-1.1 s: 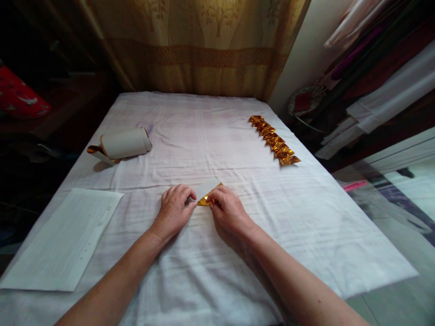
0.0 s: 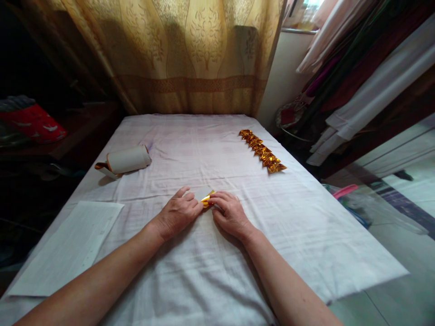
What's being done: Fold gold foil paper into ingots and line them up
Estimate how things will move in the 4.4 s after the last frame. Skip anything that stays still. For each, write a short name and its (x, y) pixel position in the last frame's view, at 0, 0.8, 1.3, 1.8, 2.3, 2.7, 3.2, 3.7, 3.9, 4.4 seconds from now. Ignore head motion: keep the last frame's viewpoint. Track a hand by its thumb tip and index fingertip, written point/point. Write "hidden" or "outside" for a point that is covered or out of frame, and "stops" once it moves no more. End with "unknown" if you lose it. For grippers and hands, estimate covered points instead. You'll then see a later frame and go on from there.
gold foil paper: (207, 198) (201, 211) (199, 209) (198, 208) (198, 208) (200, 210) (201, 209) (199, 210) (199, 209) (195, 209)
left hand: (198, 207)/(198, 212) (195, 213)/(190, 213) (196, 214)/(190, 214) (197, 214)/(191, 214) (200, 213)/(192, 212) (199, 213)/(192, 212) (199, 213)/(192, 212) (197, 213)/(192, 211) (197, 214)/(192, 212) (185, 213)/(190, 209)
right hand: (217, 210)/(206, 203) (207, 217)/(205, 218) (207, 210)/(208, 213) (207, 208)/(209, 213) (207, 208)/(210, 213) (208, 208)/(209, 212) (211, 208)/(208, 210) (207, 209)/(207, 210) (207, 209)/(206, 209) (200, 218)/(202, 214)

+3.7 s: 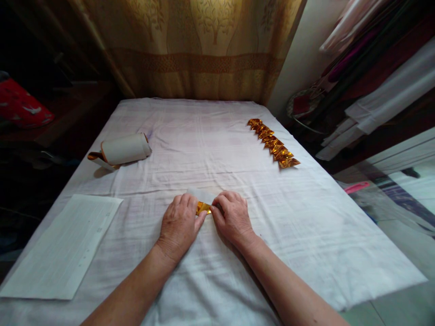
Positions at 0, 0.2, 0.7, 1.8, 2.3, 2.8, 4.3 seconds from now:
left hand: (202, 210)/(197, 208) (202, 211)/(197, 208) (189, 210)/(195, 205) (198, 216)/(196, 211) (195, 207)/(195, 206) (194, 207)/(192, 204) (192, 210)/(198, 202)
right hand: (213, 206)/(213, 207) (213, 206)/(212, 206) (206, 215)/(207, 211) (212, 211)/(209, 209) (212, 203)/(213, 207) (212, 201)/(215, 203) (211, 218)/(208, 199)

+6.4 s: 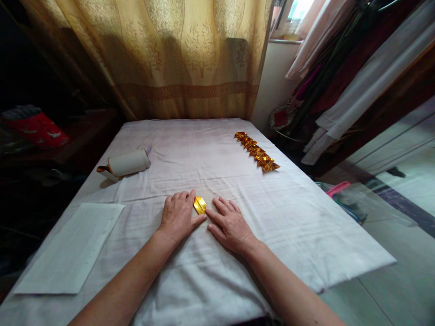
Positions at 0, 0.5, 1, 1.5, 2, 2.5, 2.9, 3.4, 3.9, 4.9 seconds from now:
gold foil paper: (200, 206) (203, 204) (202, 205) (196, 207) (196, 208) (192, 207) stops
left hand: (204, 213)/(196, 193) (203, 216)/(206, 199) (201, 215)/(206, 197) (190, 217)/(193, 209) (193, 226)/(198, 223) (193, 222)/(194, 217) (192, 219)/(193, 216) (190, 217)/(191, 217) stops
right hand: (209, 226)/(205, 212) (208, 226)/(205, 211) (208, 226)/(205, 212) (209, 225)/(205, 213) (207, 225)/(201, 221) (200, 228)/(196, 215) (198, 220)/(195, 217) (196, 214)/(197, 216) (195, 213)/(196, 213) (199, 209)/(197, 211)

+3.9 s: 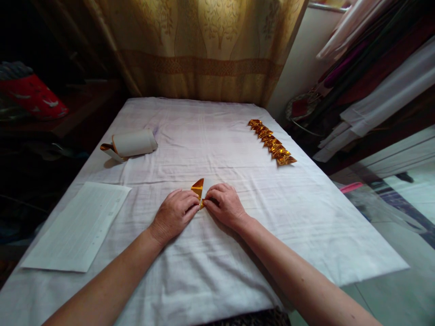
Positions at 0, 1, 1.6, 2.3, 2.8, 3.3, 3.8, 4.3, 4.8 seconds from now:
left hand: (200, 206)/(200, 205) (201, 205)/(199, 209) (194, 205)/(199, 207) (188, 203)/(192, 205) (197, 211)/(194, 206) (202, 221)/(205, 202) stops
right hand: (204, 201)/(205, 201) (209, 197)/(206, 200) (220, 191)/(213, 185) (213, 194)/(209, 194) (209, 200)/(205, 199) (209, 198)/(208, 195) (210, 205)/(208, 205) (206, 200)/(209, 200) (217, 196)/(211, 195)

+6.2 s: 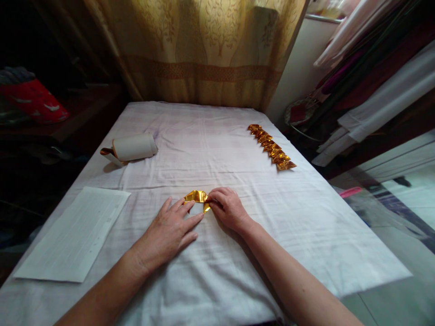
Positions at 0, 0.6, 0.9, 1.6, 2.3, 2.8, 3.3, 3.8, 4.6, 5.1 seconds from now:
gold foil paper: (197, 201) (197, 201) (197, 201) (199, 199) (198, 198) (194, 199) (203, 199) (199, 197) (198, 197) (203, 175)
left hand: (197, 231)/(204, 216) (187, 209)/(189, 208) (190, 208)/(191, 205) (189, 202)/(189, 201) (188, 202)/(192, 201) (187, 202)/(192, 200) (200, 211)/(205, 197) (187, 217)/(192, 199) (190, 199)/(189, 199) (195, 174)/(193, 180)
right hand: (210, 202)/(206, 202) (205, 214)/(201, 206) (205, 213)/(202, 206) (209, 200)/(206, 202) (210, 196)/(208, 197) (197, 216)/(194, 196) (204, 210)/(203, 193) (204, 211)/(204, 193) (205, 200)/(203, 197) (211, 173)/(210, 183)

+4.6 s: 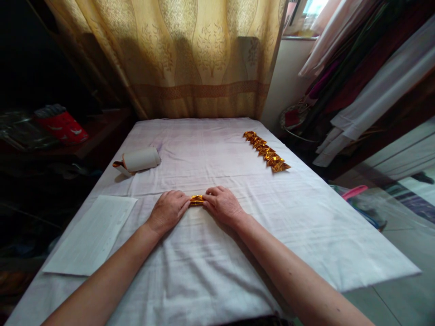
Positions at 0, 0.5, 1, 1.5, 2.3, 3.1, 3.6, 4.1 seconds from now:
gold foil paper: (197, 200) (201, 180) (200, 171) stops
left hand: (190, 202)/(189, 202) (193, 179)/(192, 185) (193, 170)/(193, 172) (192, 175)/(194, 172) (191, 172)/(192, 174) stops
right hand: (203, 202)/(202, 201) (208, 177)/(209, 187) (208, 172)/(205, 172) stops

